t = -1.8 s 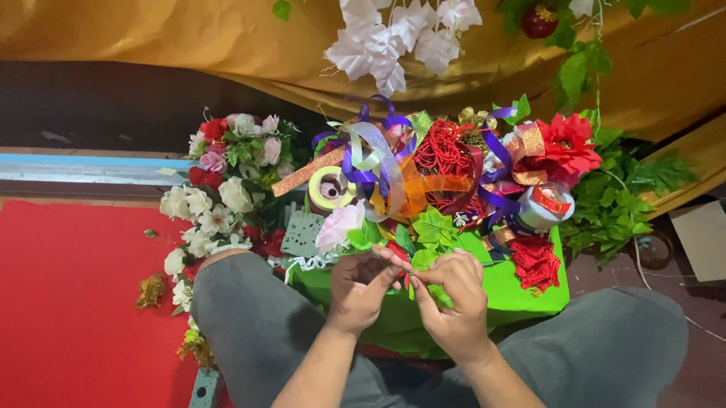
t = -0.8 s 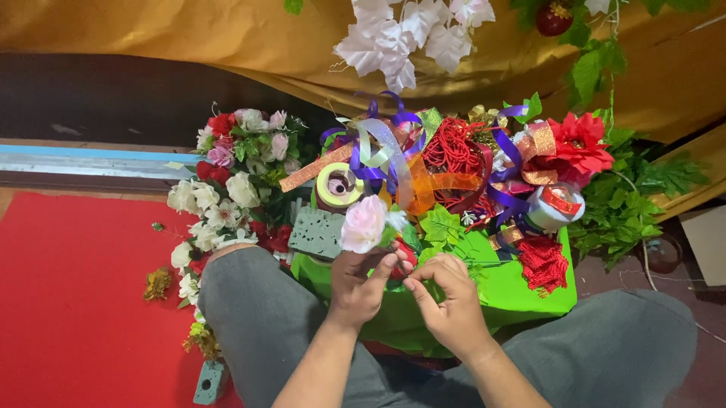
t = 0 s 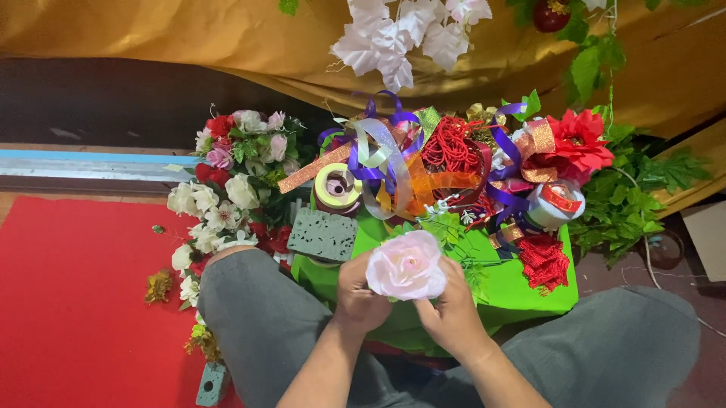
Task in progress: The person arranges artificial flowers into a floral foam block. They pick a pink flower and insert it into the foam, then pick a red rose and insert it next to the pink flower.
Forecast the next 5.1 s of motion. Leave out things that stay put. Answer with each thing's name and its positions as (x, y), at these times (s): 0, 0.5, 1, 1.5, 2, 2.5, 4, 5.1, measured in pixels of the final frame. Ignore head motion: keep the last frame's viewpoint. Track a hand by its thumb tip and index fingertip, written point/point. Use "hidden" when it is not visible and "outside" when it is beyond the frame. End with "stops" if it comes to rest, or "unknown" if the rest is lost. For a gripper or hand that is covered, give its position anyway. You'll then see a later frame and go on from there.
pale pink artificial rose: (406, 267) (455, 275) (496, 255) (503, 283) (500, 239) (520, 262) (572, 235) (579, 286)
left hand: (404, 276)/(399, 279) (421, 282)/(426, 287) (426, 275)/(434, 267) (421, 269)/(431, 267) (432, 280)/(439, 271) (441, 286)/(450, 272) (430, 306)/(429, 256) (319, 275)/(289, 206)
right hand: (414, 291)/(406, 278) (445, 294)/(450, 267) (453, 274)/(474, 242) (481, 277)/(468, 268) (457, 269)/(458, 260) (476, 272)/(465, 267) (514, 257)/(513, 250) (517, 300)/(516, 287)

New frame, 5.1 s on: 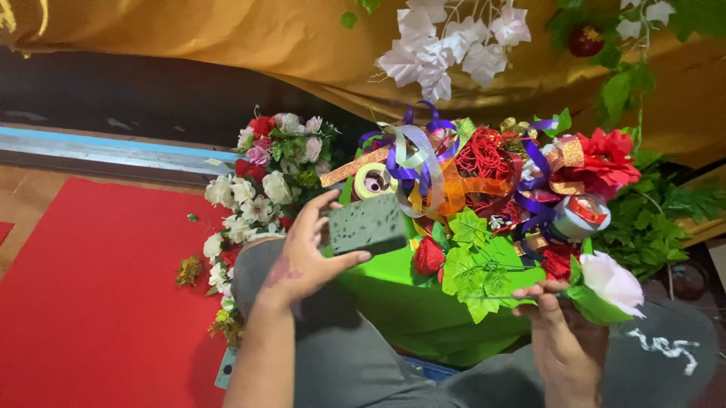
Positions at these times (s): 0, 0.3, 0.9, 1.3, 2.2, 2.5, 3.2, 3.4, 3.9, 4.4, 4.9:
pale pink artificial rose: (606, 286) (652, 294) (711, 302) (625, 284) (599, 288) (600, 294) (583, 304) (576, 297) (563, 293) (554, 285) (550, 282)
green floral foam block: (368, 226) (445, 202) (446, 242) (447, 245) (448, 246) (449, 245) (453, 248) (454, 250) stops
left hand: (366, 256)/(340, 195) (439, 217)/(425, 199) (438, 246)/(426, 234) (452, 263)/(422, 231) (457, 265)/(426, 226) (457, 265)/(427, 225) (459, 268)/(431, 227) (459, 270)/(433, 227) (460, 279)/(433, 226) (464, 279)/(435, 227) (466, 279)/(435, 227)
right hand: (545, 296)/(545, 284) (573, 294)/(576, 282) (604, 282)/(597, 279) (546, 274)/(546, 275) (528, 278)/(533, 278) (525, 280)/(532, 282) (512, 279)/(517, 284) (506, 275)/(514, 279) (509, 276)/(524, 270) (515, 276)/(537, 262) (506, 288)/(539, 266)

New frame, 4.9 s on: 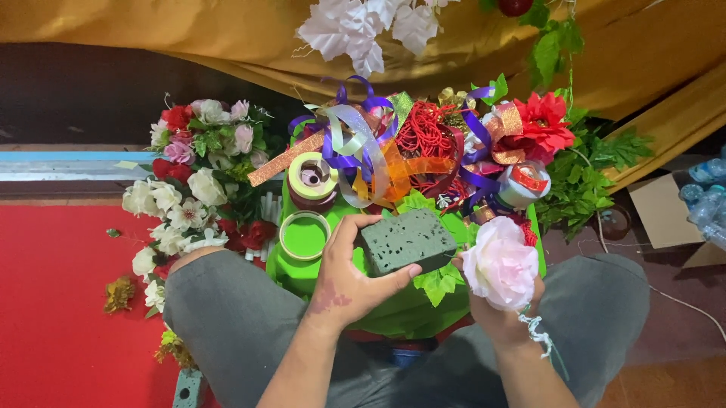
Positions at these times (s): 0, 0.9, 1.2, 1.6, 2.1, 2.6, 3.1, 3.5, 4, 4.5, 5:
pale pink artificial rose: (500, 264) (481, 258) (483, 268) (490, 261) (492, 263) (491, 263) (479, 261) (478, 274) (372, 225) (355, 209) (482, 269)
left hand: (416, 275)/(377, 221) (412, 269)/(376, 220) (412, 269)/(380, 220) (416, 267)/(382, 219) (416, 267)/(381, 219) (416, 267)/(383, 220) (419, 269)/(384, 221) (417, 273)/(385, 218) (359, 258)/(356, 201) (356, 248)/(355, 200) (420, 277)/(366, 213)
right hand: (458, 275)/(488, 249) (452, 278)/(509, 235) (492, 295)/(499, 265) (478, 277)/(503, 266) (465, 273)/(499, 258) (468, 271)/(501, 256) (482, 260)/(488, 255) (464, 285)/(510, 270) (495, 291)/(573, 280) (487, 289)/(539, 272) (482, 287)/(527, 265)

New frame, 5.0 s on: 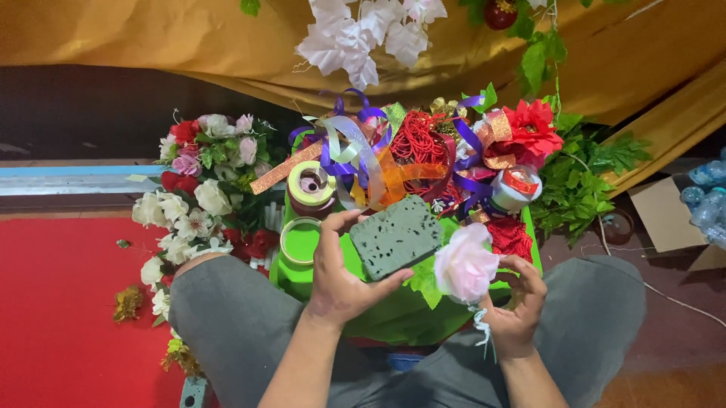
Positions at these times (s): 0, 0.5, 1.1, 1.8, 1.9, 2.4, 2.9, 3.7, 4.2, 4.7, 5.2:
pale pink artificial rose: (466, 263) (470, 268) (448, 305) (446, 307) (446, 307) (344, 196) (222, 172) (283, 194) (275, 193) (278, 195) (283, 196)
green floral foam block: (396, 237) (399, 239) (399, 252) (397, 253) (396, 253) (284, 208) (190, 223) (230, 216) (228, 218) (234, 214) (238, 214)
red artificial rose: (373, 259) (373, 259) (373, 259) (373, 259) (373, 259) (373, 259) (373, 259) (373, 259) (373, 259) (375, 247) (463, 219)
light green leaf sprig: (428, 275) (428, 275) (428, 275) (428, 275) (428, 275) (428, 275) (428, 275) (428, 275) (428, 275) (428, 275) (430, 247)
left hand: (409, 272)/(357, 212) (412, 273)/(362, 218) (398, 292)/(363, 217) (395, 293)/(363, 220) (395, 293)/(363, 220) (299, 237)/(252, 196) (212, 230)/(169, 215) (252, 239)/(201, 220) (251, 236)/(203, 219) (261, 235)/(201, 219) (262, 234)/(203, 219)
right hand: (474, 285)/(516, 262) (473, 285)/(514, 261) (473, 287)/(512, 262) (474, 285)/(508, 262) (473, 285)/(507, 262) (472, 280)/(490, 263) (447, 282)/(453, 269) (435, 284)/(436, 270) (398, 298)/(402, 279) (376, 266)/(385, 238) (472, 231)/(475, 212)

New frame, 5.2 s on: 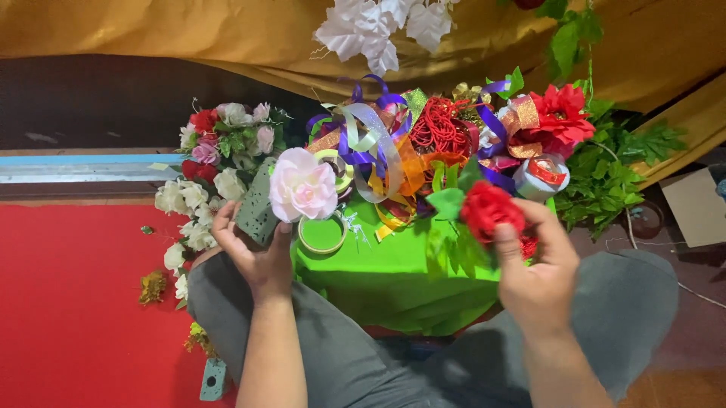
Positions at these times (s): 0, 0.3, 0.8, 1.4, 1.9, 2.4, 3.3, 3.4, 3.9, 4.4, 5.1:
pale pink artificial rose: (303, 186) (308, 185) (304, 185) (313, 186) (315, 188) (320, 189) (437, 225) (433, 222) (449, 220) (470, 216) (456, 216)
green floral foam block: (259, 204) (263, 203) (258, 205) (268, 202) (270, 202) (272, 206) (364, 241) (362, 242) (376, 241) (404, 239) (404, 245)
red artificial rose: (490, 212) (476, 213) (487, 187) (580, 223) (526, 202) (523, 187) (503, 239) (500, 234) (495, 219) (527, 207) (610, 284)
light green leaf sprig: (454, 240) (434, 231) (446, 248) stops
left hand: (283, 224)/(224, 208) (286, 224)/(227, 207) (281, 225)/(230, 206) (289, 225)/(240, 203) (297, 226)/(238, 207) (309, 226)/(245, 204) (398, 266)/(316, 247) (397, 267)/(314, 250) (412, 271)/(329, 259) (386, 252)/(355, 218) (398, 253)/(372, 219)
right hand: (499, 224)/(501, 204) (490, 224)/(489, 204) (513, 198)/(500, 173) (603, 233)/(602, 218) (551, 224)/(541, 193) (485, 224)/(498, 205) (412, 273)/(422, 241) (407, 267)/(416, 239) (405, 254)/(413, 239) (433, 251)/(442, 227) (547, 280)/(527, 266)

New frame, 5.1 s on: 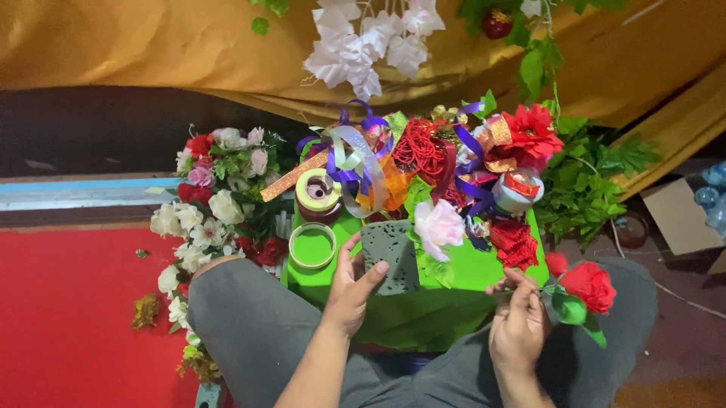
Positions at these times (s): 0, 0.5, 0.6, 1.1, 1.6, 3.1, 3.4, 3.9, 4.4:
pale pink artificial rose: (438, 228) (410, 224) stops
green floral foam block: (390, 256) (372, 258) stops
red artificial rose: (585, 288) (595, 267) (580, 282) (563, 268) (562, 259) (560, 263) stops
left hand: (384, 263)/(360, 233) (363, 258)/(362, 240) stops
right hand: (527, 286)/(509, 274) (503, 261)/(495, 247) (491, 263)/(487, 255) (480, 249)/(475, 246) (474, 246)/(469, 245) (478, 248)/(471, 249) (478, 246)/(472, 246) stops

